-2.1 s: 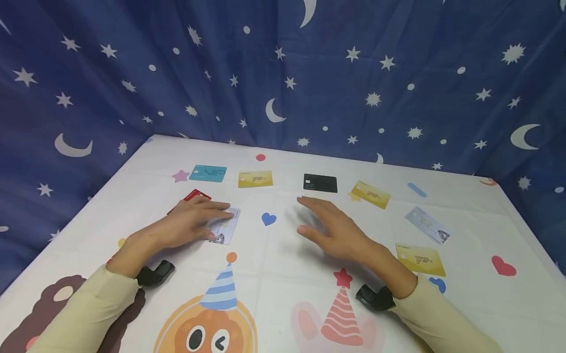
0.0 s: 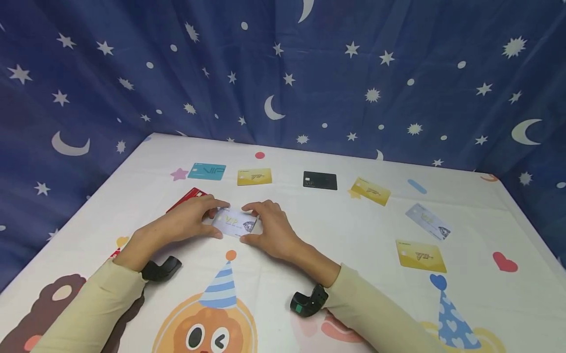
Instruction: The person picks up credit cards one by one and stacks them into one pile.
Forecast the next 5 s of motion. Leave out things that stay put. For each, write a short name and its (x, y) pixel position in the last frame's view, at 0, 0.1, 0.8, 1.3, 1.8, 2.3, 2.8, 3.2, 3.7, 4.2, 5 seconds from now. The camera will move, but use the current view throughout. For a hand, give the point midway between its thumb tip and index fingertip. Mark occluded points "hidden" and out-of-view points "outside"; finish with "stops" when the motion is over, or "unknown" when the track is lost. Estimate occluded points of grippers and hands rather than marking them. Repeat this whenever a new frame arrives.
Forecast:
silver VIP card: (235, 223) (235, 222) (233, 222) (238, 219) (250, 213) (271, 206) (288, 200) (306, 200) (314, 201) (312, 208) (308, 216)
left hand: (225, 222) (224, 221) (218, 220) (221, 218) (234, 214) (255, 208) (270, 203) (289, 200) (298, 199) (298, 205) (297, 216)
right hand: (241, 224) (242, 224) (246, 226) (249, 222) (264, 216) (285, 211) (303, 206) (322, 203) (329, 204) (326, 213) (320, 220)

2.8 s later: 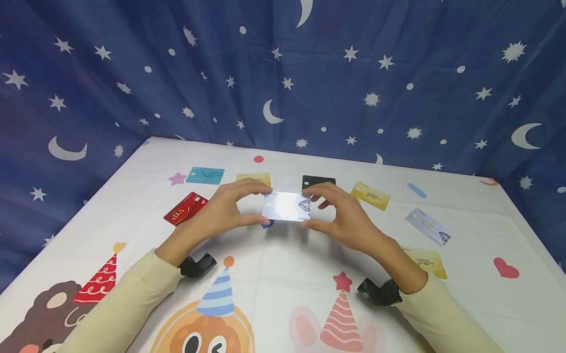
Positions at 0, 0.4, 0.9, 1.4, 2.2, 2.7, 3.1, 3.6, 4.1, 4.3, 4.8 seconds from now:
silver VIP card: (287, 206) (305, 206) (313, 206) (310, 214) (306, 222) stops
left hand: (269, 208) (287, 205) (296, 203) (297, 210) (296, 220) (295, 217) (294, 216) (294, 216) (293, 214) (290, 209) (258, 198)
right hand: (301, 211) (321, 208) (328, 209) (325, 217) (319, 225) (320, 227) (319, 228) (320, 227) (319, 224) (316, 221) (294, 214)

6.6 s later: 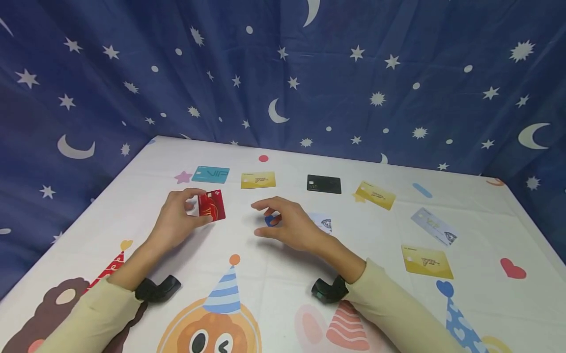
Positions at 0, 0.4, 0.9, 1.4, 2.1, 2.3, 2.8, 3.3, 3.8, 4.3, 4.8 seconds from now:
red VIP card: (211, 206) (218, 204) (225, 209) (234, 213) (234, 213) (234, 213) (234, 214) (232, 214) (234, 213) (237, 208) (251, 207)
left hand: (206, 206) (206, 201) (209, 200) (217, 205) (220, 209) (220, 209) (220, 208) (223, 209) (223, 209) (226, 203) (236, 205)
right hand: (253, 221) (249, 220) (242, 220) (243, 217) (240, 214) (240, 214) (239, 215) (241, 215) (240, 217) (245, 210) (261, 211)

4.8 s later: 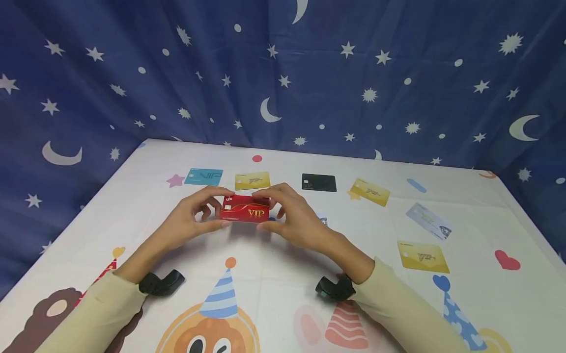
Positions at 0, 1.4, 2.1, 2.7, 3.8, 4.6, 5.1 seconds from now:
red VIP card: (245, 209) (294, 212) (307, 218) (307, 222) stops
left hand: (230, 207) (275, 211) (288, 217) stops
right hand: (255, 212) (309, 215) (320, 220) (322, 224) stops

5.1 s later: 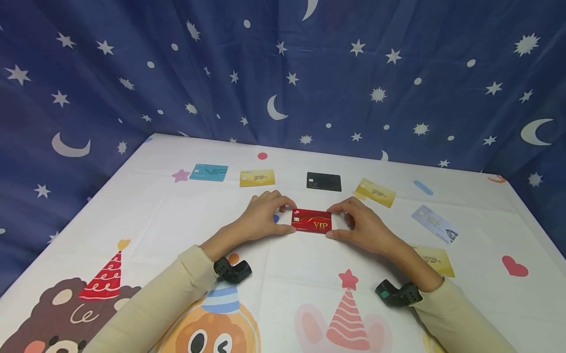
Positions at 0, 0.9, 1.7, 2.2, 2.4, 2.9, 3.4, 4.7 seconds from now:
right hand: (327, 224) (327, 225) (318, 205) (287, 204) (276, 205) (256, 208) (245, 211) (237, 204)

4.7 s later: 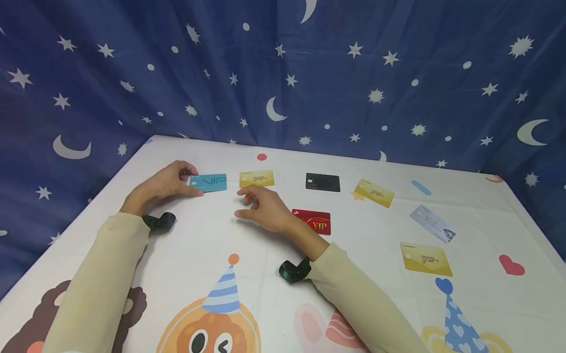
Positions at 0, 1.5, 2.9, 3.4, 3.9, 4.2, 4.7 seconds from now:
teal VIP card: (208, 182) (231, 188) (256, 180) (278, 187) (294, 194) (301, 199) (305, 209)
left hand: (199, 184) (223, 187) (240, 179) (260, 185) (275, 194) (282, 200) (288, 210)
right hand: (237, 205) (239, 188) (268, 181) (292, 188) (308, 194) (315, 200) (317, 210)

